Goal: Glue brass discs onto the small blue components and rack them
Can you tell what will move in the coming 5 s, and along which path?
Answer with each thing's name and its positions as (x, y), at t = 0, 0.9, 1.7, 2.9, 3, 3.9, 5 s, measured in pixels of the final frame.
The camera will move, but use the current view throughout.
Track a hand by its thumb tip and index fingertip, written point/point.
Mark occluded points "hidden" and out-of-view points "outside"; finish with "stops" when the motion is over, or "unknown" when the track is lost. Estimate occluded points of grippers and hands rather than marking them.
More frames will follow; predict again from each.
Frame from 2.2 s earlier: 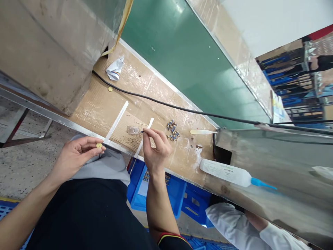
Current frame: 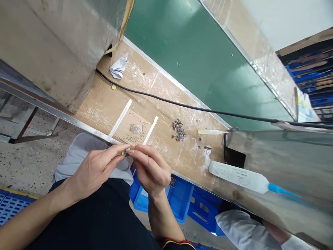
small brass disc: (124, 153) (127, 154) (132, 152) (159, 170) (173, 175) (156, 177) hidden
small blue component: (127, 151) (127, 157) (133, 158) (158, 172) (172, 178) (155, 178) hidden
left hand: (123, 157)/(132, 146) (122, 155)/(129, 153) (128, 153)/(132, 154) (154, 168)/(151, 162) (153, 168)/(149, 161) (144, 166)/(139, 159) (48, 124)/(47, 122)
right hand: (135, 155)/(128, 152) (129, 165)/(129, 163) (143, 157)/(143, 151) (167, 173)/(166, 171) (175, 178)/(173, 175) (158, 174)/(159, 174) (177, 136)/(171, 132)

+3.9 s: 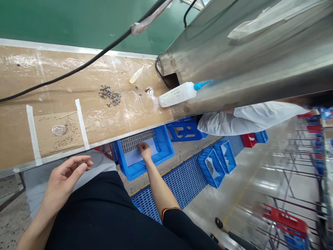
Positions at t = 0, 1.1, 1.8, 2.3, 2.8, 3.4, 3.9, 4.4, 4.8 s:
small brass disc: hidden hidden hidden hidden outside (9, 196) (12, 195) (12, 195) (24, 185)
left hand: (87, 164)/(88, 158) outside unknown
right hand: (138, 142)/(139, 142) (109, 110)/(104, 110) (94, 125)/(99, 121) (62, 134)/(59, 134) (57, 136)/(52, 138) (59, 136)/(49, 140) (58, 137)/(50, 139) (58, 135)/(52, 136) (62, 133)/(57, 134)

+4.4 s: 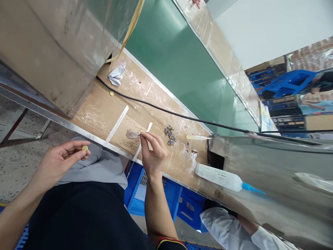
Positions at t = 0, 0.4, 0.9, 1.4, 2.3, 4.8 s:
small brass disc: (85, 148) (99, 149) (117, 151) (116, 151) (124, 155) hidden
small blue component: (138, 135) (141, 136) (142, 137) (141, 135) (130, 156) hidden
left hand: (89, 150)/(88, 144) (102, 152)/(103, 145) (121, 154)/(121, 146) (120, 154)/(120, 146) (124, 158)/(130, 149) unknown
right hand: (143, 136)/(140, 134) (146, 137)/(143, 135) (147, 139)/(146, 137) (146, 137)/(143, 135) (134, 159)/(134, 158) unknown

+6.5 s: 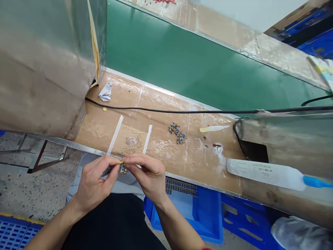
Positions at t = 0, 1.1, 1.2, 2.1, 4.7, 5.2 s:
small brass disc: (122, 162) (191, 187) (191, 192) (175, 189) hidden hidden
small blue component: (123, 169) (190, 190) (189, 195) (175, 190) hidden hidden
left hand: (117, 164)/(121, 167) (146, 178)/(140, 171) (142, 177)/(137, 169) (139, 176)/(134, 169) unknown
right hand: (124, 164)/(123, 163) (193, 189)/(191, 185) (191, 189)/(189, 189) (177, 185)/(178, 186) (150, 146)/(148, 145) (147, 143)/(143, 143)

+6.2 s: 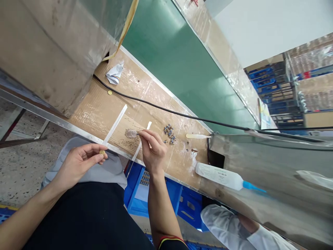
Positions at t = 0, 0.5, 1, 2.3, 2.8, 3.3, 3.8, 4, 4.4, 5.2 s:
small brass disc: (102, 152) (103, 153) (102, 153) (103, 154) (104, 154) (112, 153) (122, 155) (123, 157) (122, 158) (128, 164)
small blue component: (136, 133) (135, 134) (136, 134) (138, 134) (138, 135) (139, 135) (132, 156) (128, 156) (127, 158) (129, 165)
left hand: (106, 155)/(107, 150) (106, 155)/(108, 150) (105, 155)/(107, 150) (106, 157)/(107, 152) (107, 156)/(108, 151) (116, 156)/(117, 149) (123, 158)/(127, 150) (122, 160)/(128, 151) (122, 162)/(129, 153) (126, 167)/(134, 161)
right hand: (143, 136)/(137, 133) (141, 137)/(135, 133) (142, 137)/(136, 133) (144, 136)/(139, 134) (144, 137)/(138, 135) (144, 138)/(139, 134) (138, 158)/(136, 156) (133, 159)/(131, 157) (132, 161)/(129, 159) (133, 173)/(131, 173)

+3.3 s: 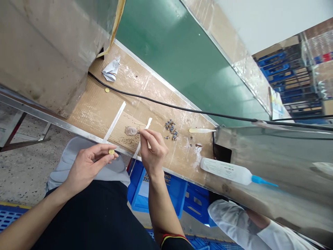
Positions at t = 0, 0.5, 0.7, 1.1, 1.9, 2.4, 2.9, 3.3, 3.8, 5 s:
small brass disc: (111, 151) (121, 153) (122, 155) (121, 156) (126, 162) (130, 162) (133, 163) (139, 167) hidden (159, 178)
small blue component: (138, 132) (130, 154) (127, 153) (125, 156) (128, 163) (128, 167) (134, 170) (139, 170) hidden (158, 180)
left hand: (115, 154)/(116, 147) (122, 156)/(126, 148) (121, 158)/(127, 149) (121, 160)/(128, 150) (124, 165)/(132, 158) (124, 165)/(134, 164) (128, 164)/(145, 152) (129, 164)/(153, 158) (142, 169)/(142, 151) (128, 166)/(122, 151)
right hand: (144, 134)/(138, 131) (137, 156)/(134, 153) (132, 157)/(129, 154) (131, 158)/(127, 156) (132, 171)/(129, 171) (130, 177)/(129, 178) (134, 162)/(136, 163) (142, 161)/(141, 162) (149, 173)/(149, 171) (164, 176)/(161, 178)

